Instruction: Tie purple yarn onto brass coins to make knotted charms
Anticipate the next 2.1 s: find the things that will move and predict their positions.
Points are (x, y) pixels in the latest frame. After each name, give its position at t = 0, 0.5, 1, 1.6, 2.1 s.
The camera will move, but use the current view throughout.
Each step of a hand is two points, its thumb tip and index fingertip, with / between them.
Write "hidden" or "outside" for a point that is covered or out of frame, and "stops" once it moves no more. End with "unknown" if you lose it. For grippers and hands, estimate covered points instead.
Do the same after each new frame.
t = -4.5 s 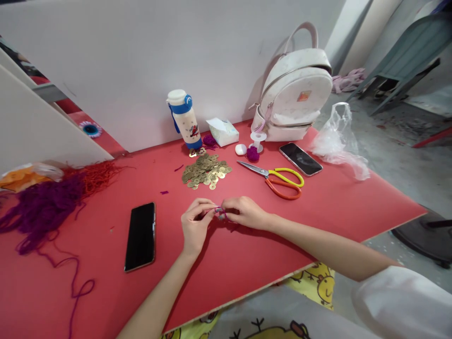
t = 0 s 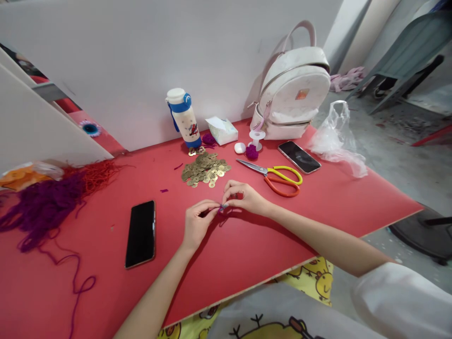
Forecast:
short purple yarn strand: (222, 209) (220, 205) (218, 201) (216, 200) (223, 205)
left hand: (219, 208)/(222, 210) (217, 206)/(220, 206) (215, 204)/(218, 203) (214, 204)/(215, 201) (222, 209)/(224, 210)
right hand: (223, 204)/(224, 206) (222, 200)/(222, 199) (234, 191)/(232, 195) (218, 208)/(217, 207) (220, 208)/(222, 212)

